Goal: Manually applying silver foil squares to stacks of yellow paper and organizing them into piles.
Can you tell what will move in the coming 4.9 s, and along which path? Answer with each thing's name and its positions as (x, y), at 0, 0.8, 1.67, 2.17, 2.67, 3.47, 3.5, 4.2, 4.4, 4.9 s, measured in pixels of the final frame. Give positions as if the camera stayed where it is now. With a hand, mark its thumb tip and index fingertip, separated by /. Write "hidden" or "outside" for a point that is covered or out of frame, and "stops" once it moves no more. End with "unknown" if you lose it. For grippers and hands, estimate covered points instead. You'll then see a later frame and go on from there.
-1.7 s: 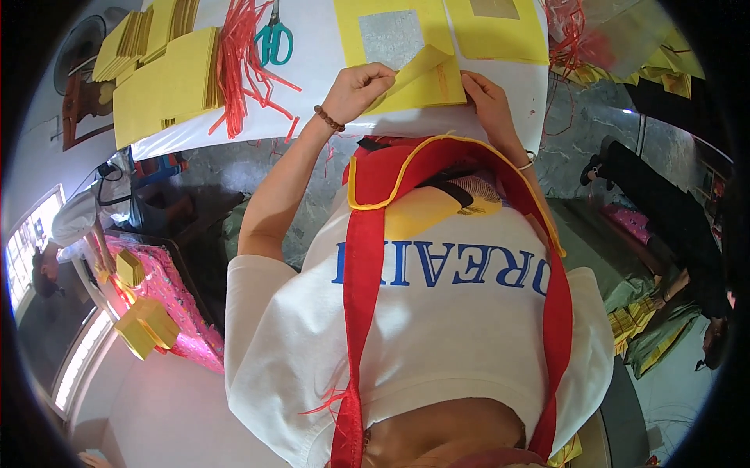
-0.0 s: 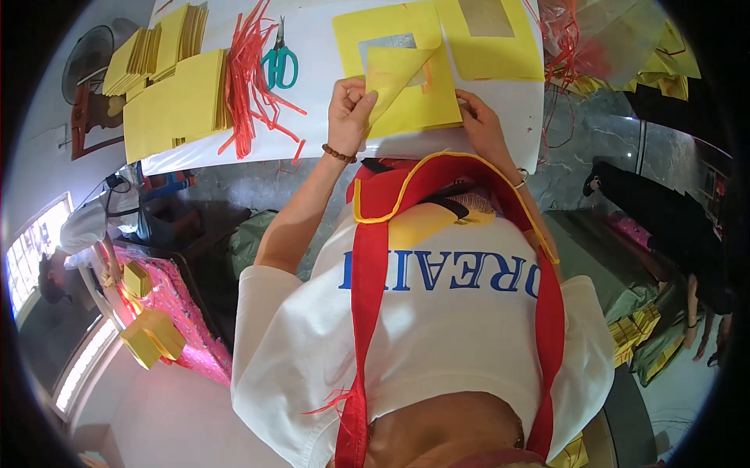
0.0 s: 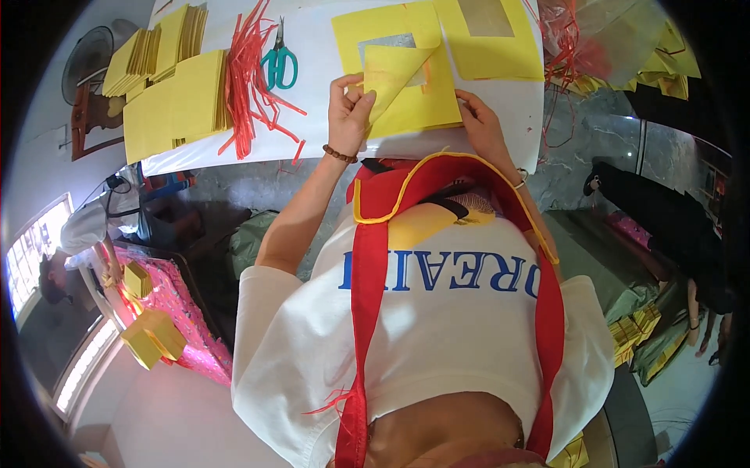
yellow foil sheets with a short orange mark: (389, 61) (372, 37) (378, 56) (408, 48) (544, 55) (509, 79) (509, 79) (553, 98) (550, 93) (525, 50)
thick stack of yellow foil paper with an orange stripe: (420, 99) (420, 99) (420, 99) (420, 99) (420, 99) (420, 99) (420, 99) (403, 83) (402, 83) (397, 85)
left hand: (371, 97)/(362, 77) (350, 102)/(353, 86) (373, 115)/(377, 110) (396, 117)/(402, 108) (372, 115)/(372, 94) (365, 88)/(346, 56) (361, 80)/(343, 48) (386, 49)/(384, 35) (388, 47)/(383, 33) (382, 51)/(388, 29)
right hand: (455, 105)/(450, 93) (451, 106)/(452, 106) (457, 90)/(457, 80) (459, 72)/(454, 54) (570, 95)/(572, 80) (538, 112)/(540, 89) (538, 112)/(540, 89) (566, 138)/(569, 123) (565, 133)/(567, 118) (557, 85)/(554, 64)

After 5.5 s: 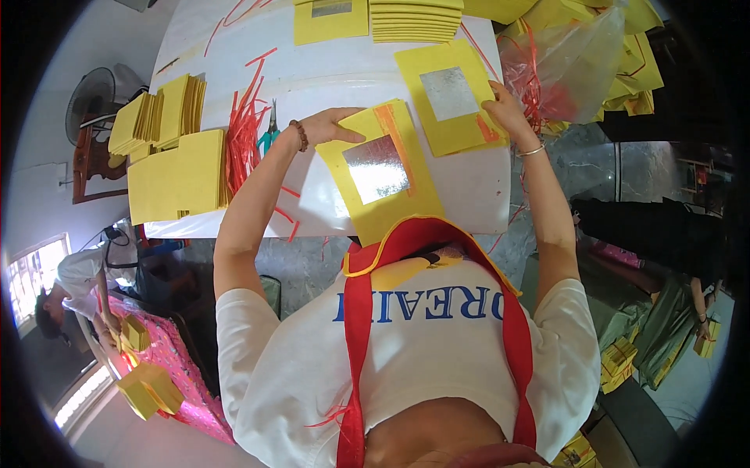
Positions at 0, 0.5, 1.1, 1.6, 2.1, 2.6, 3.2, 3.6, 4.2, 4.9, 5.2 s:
thick stack of yellow foil paper with an orange stripe: (377, 171) (382, 186) (371, 174) (332, 136) (377, 145) (390, 133) (370, 142) (383, 154) (387, 133) (373, 136) (373, 140)
left hand: (361, 142)/(372, 119) (355, 173)/(364, 105) (351, 192)/(345, 127) (291, 157)/(283, 136) (292, 180)/(328, 161) (334, 169)/(351, 130) (261, 190)/(274, 141) (340, 189)/(302, 124) (348, 170)/(351, 138) (354, 149)/(350, 142) (343, 155)/(322, 146)
right hand: (485, 105)/(484, 85) (403, 178)/(400, 142) (400, 163)/(392, 144) (472, 116)/(412, 116) (406, 148)/(404, 128) (414, 138)/(431, 72) (419, 141)/(436, 104) (411, 153)/(425, 119) (404, 135)/(423, 89) (403, 143)/(409, 119) (405, 147)/(411, 120)

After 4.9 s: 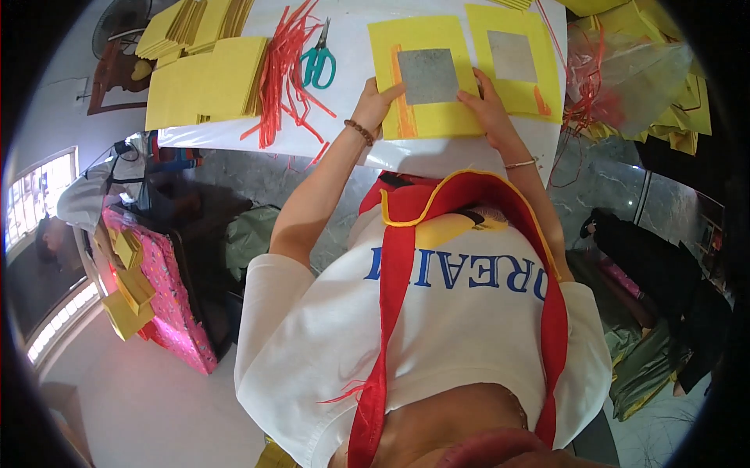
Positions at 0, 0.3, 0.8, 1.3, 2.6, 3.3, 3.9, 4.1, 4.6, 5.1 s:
thick stack of yellow foil paper with an orange stripe: (427, 77) (425, 82) (427, 85) (427, 95) stops
left hand: (405, 84)/(400, 78) (392, 87)/(370, 75) (399, 104)/(386, 73) (397, 120)/(400, 100) (393, 117)/(394, 117) (390, 116)/(393, 115) (388, 116)/(390, 116) (391, 124)/(392, 120) (407, 134)/(409, 118) (396, 122)/(415, 100)
right hand: (458, 91)/(467, 71) (458, 96)/(469, 73) (457, 106)/(477, 80) (477, 114)/(481, 92) (467, 127)/(468, 103) (467, 126)/(477, 101) (467, 127)/(475, 102) (468, 126)/(475, 102) (470, 123)/(475, 101) (469, 138)/(474, 117)

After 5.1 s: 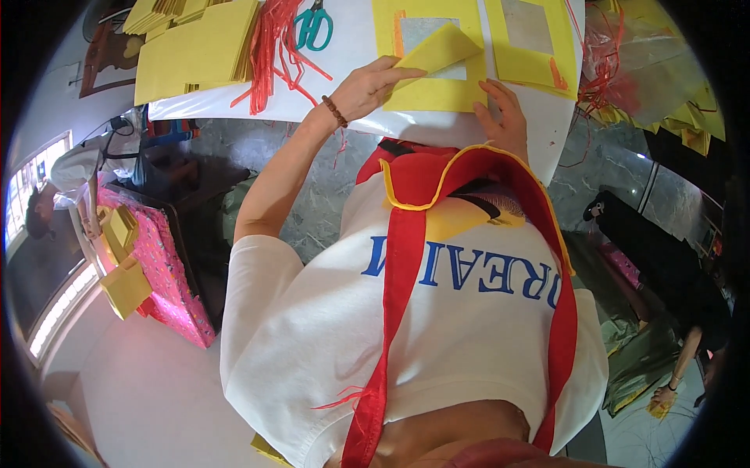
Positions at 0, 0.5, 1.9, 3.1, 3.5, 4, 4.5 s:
thin bundle of yellow foil sheets: (431, 47) (430, 46) (432, 49) (427, 40) (435, 37) (449, 20) (469, 25)
left hand: (397, 85)/(418, 63) (400, 112)/(421, 74) (405, 109)/(417, 83) (402, 96)/(414, 75) (408, 80)/(401, 45) (400, 11)/outside (406, 8)/outside
right hand: (476, 105)/(482, 84) (491, 92)/(493, 74) (478, 81)/(477, 67) (491, 36)/(499, 28) (474, 50)/(471, 23) (489, 44)/(473, 5) (496, 22)/outside

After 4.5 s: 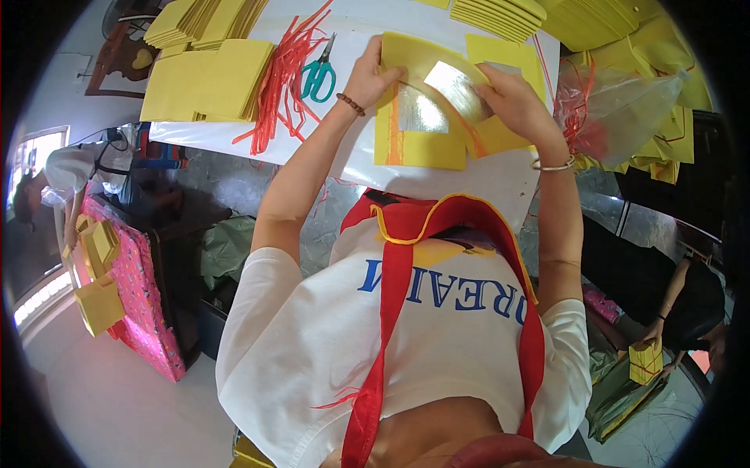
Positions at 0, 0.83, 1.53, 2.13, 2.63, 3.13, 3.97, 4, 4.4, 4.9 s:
thin bundle of yellow foil sheets: (455, 89) (424, 136) (428, 113) (425, 112) (425, 113) (428, 114) (425, 121) (425, 120) (426, 117) (427, 77)
left hand: (403, 70)/(395, 41) (378, 150)/(393, 139) (386, 112)/(377, 114) (385, 110)/(378, 96) (386, 106)/(380, 85) (441, 137)/(444, 100) (415, 149)/(427, 115) (416, 152)/(429, 118) (418, 144)/(435, 118) (403, 94)/(420, 72)
right hand: (478, 87)/(472, 64) (473, 156)/(474, 132) (462, 135)/(463, 121) (453, 130)/(461, 115) (451, 129)/(459, 115) (453, 131)/(462, 116) (413, 172)/(420, 141) (413, 172)/(421, 141) (415, 165)/(427, 135) (481, 75)/(466, 68)

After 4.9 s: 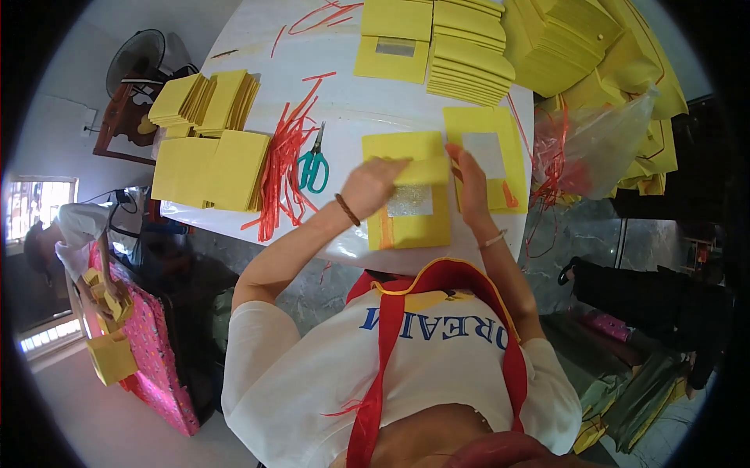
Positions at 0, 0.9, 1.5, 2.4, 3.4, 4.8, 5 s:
thin bundle of yellow foil sheets: (410, 164) (314, 96) (368, 12) (403, 29) (400, 32) hidden hidden
creased yellow foil sheets: (393, 57) (393, 35) (405, 23) (406, 41) (406, 41) hidden hidden
left hand: (390, 182)/(403, 160) (303, 106)/(305, 99) (343, 28)/(349, 13) (394, 36)/(406, 24) (404, 44)/(406, 29) (367, 194)/(360, 173) (376, 214)/(377, 194)
right hand: (459, 154)/(446, 146) (384, 61)/(387, 61) (386, 44)/(393, 27) (378, 55)/(389, 36) (377, 96)/(380, 78) (448, 210)/(448, 194) (447, 216)/(447, 198)

